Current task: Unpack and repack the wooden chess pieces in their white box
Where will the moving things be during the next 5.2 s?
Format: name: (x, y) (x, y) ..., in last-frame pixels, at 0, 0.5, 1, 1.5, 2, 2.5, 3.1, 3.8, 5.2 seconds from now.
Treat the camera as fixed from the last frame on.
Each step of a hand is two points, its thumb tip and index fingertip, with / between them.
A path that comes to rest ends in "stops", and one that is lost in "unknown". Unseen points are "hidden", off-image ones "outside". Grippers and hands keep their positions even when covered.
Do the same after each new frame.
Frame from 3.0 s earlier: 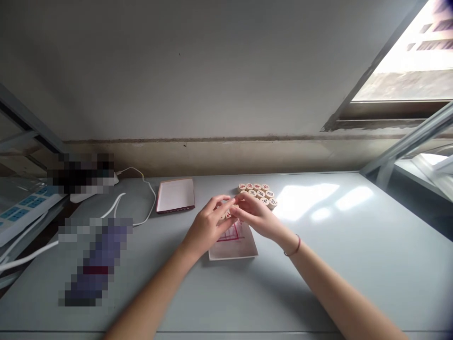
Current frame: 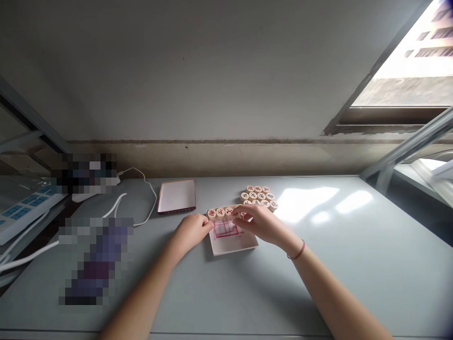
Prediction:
wooden chess piece with red character: (236, 216) (220, 216) (219, 220) (214, 225) stops
wooden chess piece with red character: (250, 189) (250, 189) (250, 189) (250, 189) (250, 189) (249, 187) (222, 212) (227, 220) (223, 221)
left hand: (209, 225)/(201, 234) (222, 222)/(228, 212) (214, 229)/(216, 231) (204, 221)/(202, 228) (205, 224)/(200, 231) (201, 217)/(197, 225) (229, 220)/(230, 204) (225, 227)/(228, 227) (219, 230)/(225, 208)
right hand: (237, 219)/(232, 219) (225, 217)/(225, 213) (228, 221)/(226, 218) (221, 230)/(215, 231) (225, 221)/(223, 218) (247, 189)/(248, 185) (224, 209)/(222, 203) (240, 211)/(239, 210) (253, 194)/(253, 192)

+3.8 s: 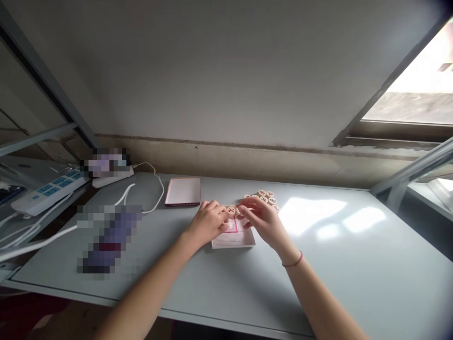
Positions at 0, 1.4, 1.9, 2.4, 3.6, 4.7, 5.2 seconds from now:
wooden chess piece with red character: hidden hidden (262, 190) (229, 212) (237, 217) (232, 219) (232, 219)
wooden chess piece with red character: (270, 195) (270, 195) (270, 195) (270, 195) (270, 195) (267, 193) (240, 207)
left hand: (225, 223)/(228, 223) (219, 225)/(227, 206) (220, 227)/(228, 207) (232, 220)/(236, 207) (232, 225)/(231, 211) (223, 226)/(230, 206) (233, 224)/(232, 203)
right hand: (240, 208)/(239, 208) (255, 195)/(255, 194) (258, 191)/(259, 188) (231, 215)/(231, 210) (236, 218)/(233, 217) (263, 192)/(270, 194) (241, 204)/(243, 209)

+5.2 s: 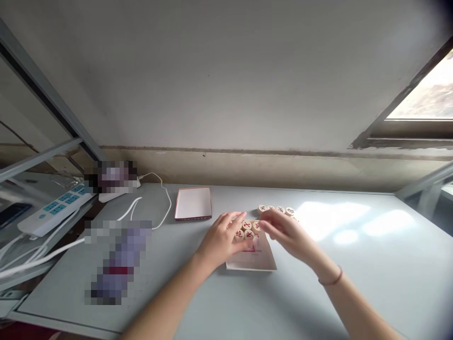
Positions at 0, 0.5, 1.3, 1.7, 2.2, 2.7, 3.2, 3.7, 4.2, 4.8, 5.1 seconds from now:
wooden chess piece with red character: (260, 224) (258, 229) (262, 236) stops
wooden chess piece with black character: (262, 208) (262, 208) (262, 208) (262, 208) (262, 208) (259, 207) (240, 229) (232, 252) (233, 245) stops
left hand: (253, 242)/(249, 217) (253, 238)/(259, 228) (250, 236)/(251, 229) (241, 232)/(243, 225) (247, 239)/(243, 217) (239, 228)/(239, 214) (245, 235)/(246, 225) (232, 257)/(234, 253) (228, 246)/(228, 249) (222, 239)/(221, 245) (220, 237)/(220, 243)
right hand: (261, 220)/(262, 224) (261, 233)/(262, 231) (268, 235)/(263, 233) (265, 240)/(262, 242) (263, 222)/(264, 222) (257, 205)/(255, 201) (246, 228)/(244, 223) (255, 226)/(252, 223) (242, 249)/(233, 246) (236, 247)/(235, 248) (267, 207)/(266, 206)

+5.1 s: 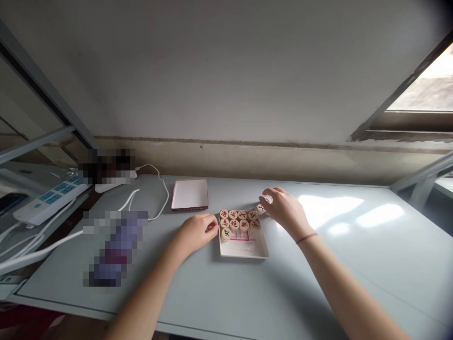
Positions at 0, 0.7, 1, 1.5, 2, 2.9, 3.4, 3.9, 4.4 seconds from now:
wooden chess piece with black character: (268, 199) (260, 193) (239, 219) (236, 217) (237, 230) (236, 234) stops
left hand: (215, 226)/(215, 232) (222, 222)/(226, 215) (242, 227)/(245, 217) (228, 220)/(233, 211) (236, 237)/(237, 241) (228, 227)/(232, 230) stops
right hand: (263, 198)/(262, 198) (255, 195)/(255, 190) (239, 220)/(239, 213) (247, 213)/(246, 214) (247, 220)/(248, 213) (241, 238)/(237, 240) (264, 205)/(264, 204) (271, 202)/(272, 197) (271, 198)/(272, 189)

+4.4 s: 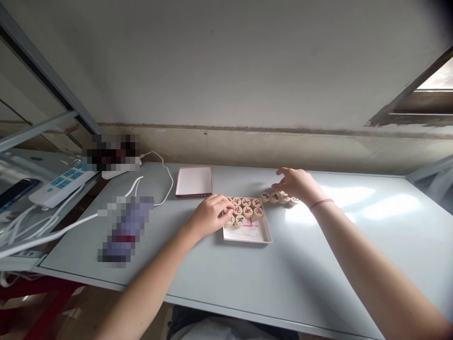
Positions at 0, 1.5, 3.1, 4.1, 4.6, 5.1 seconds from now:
wooden chess piece with black character: (279, 191) (263, 201) (253, 216) stops
wooden chess piece with black character: (293, 189) (293, 189) (293, 189) (291, 190) (264, 198) (262, 206)
left hand: (230, 210)/(234, 213) (251, 221)/(245, 224) outside/(300, 317) (234, 216)/(238, 218) (244, 212)/(246, 198) (252, 214)/(257, 205)
right hand: (276, 186)/(276, 177) (272, 194)/(266, 197) (253, 223)/(251, 227) (285, 187)/(293, 194) (264, 196)/(264, 191) (270, 205)/(265, 202)

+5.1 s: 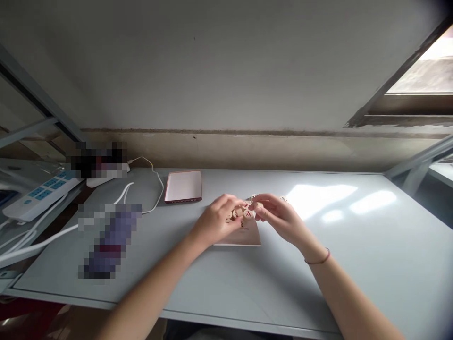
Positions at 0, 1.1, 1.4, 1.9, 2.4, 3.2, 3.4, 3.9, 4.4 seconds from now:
white chess box: (239, 230) (239, 230) (239, 230) (239, 230) (232, 226) (230, 216) stops
wooden chess piece with black character: (244, 212) (250, 227) (247, 225) (245, 223) (238, 218) (238, 218) (238, 218) (238, 218) hidden
wooden chess piece with black character: (254, 199) (254, 199) (254, 199) (254, 199) (254, 199) (254, 199) (254, 199) (254, 195) (229, 208)
left hand: (240, 218)/(245, 208) (223, 210)/(224, 212) (223, 212)/(225, 214) (224, 213)/(224, 216) (220, 240)/(198, 241) (208, 229)/(203, 241) (208, 228)/(205, 240) (209, 225)/(206, 236) (232, 222)/(234, 206)
right hand: (256, 209)/(252, 205) (253, 232)/(246, 229) (254, 229)/(248, 229) (253, 229)/(253, 234) (257, 234)/(258, 230) (251, 212)/(257, 216) (255, 202)/(248, 193) (252, 196)/(248, 190) (233, 214)/(232, 204)

